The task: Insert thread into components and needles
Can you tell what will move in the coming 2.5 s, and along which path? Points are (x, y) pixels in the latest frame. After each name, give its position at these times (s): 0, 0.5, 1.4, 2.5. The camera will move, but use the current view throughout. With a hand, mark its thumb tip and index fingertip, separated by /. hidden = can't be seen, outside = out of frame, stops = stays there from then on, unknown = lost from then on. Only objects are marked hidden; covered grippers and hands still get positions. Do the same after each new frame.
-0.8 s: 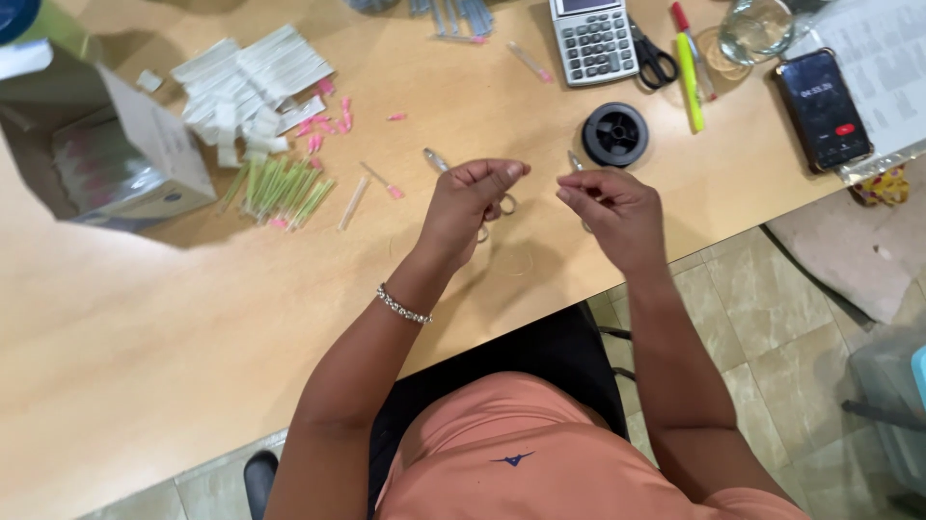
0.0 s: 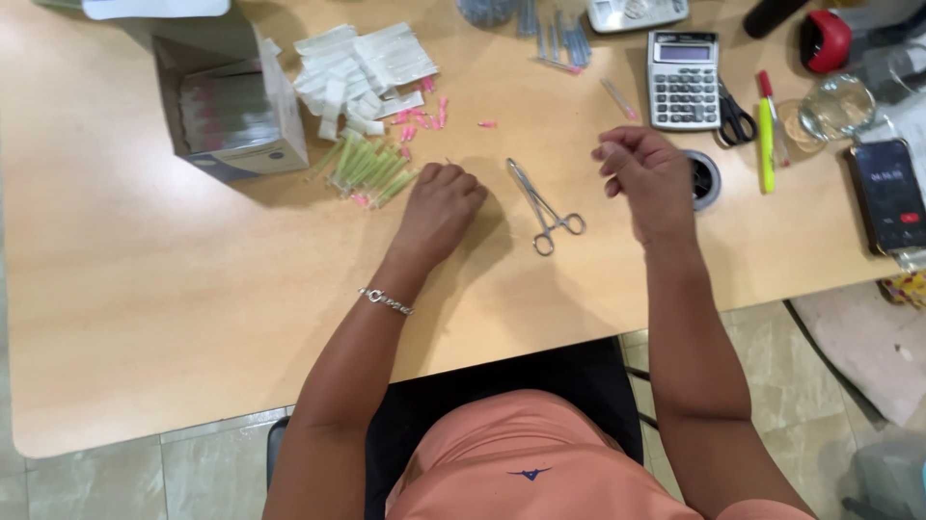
needle with pink hub: (450, 165) (390, 141) (385, 146) (393, 150)
left hand: (479, 197)/(481, 194) (387, 144)/(385, 138) (390, 142)/(377, 123) (393, 148)/(384, 135)
right hand: (609, 143)/(612, 138) (491, 114)/(495, 113) (448, 171)/(459, 175) (437, 175)/(449, 181)

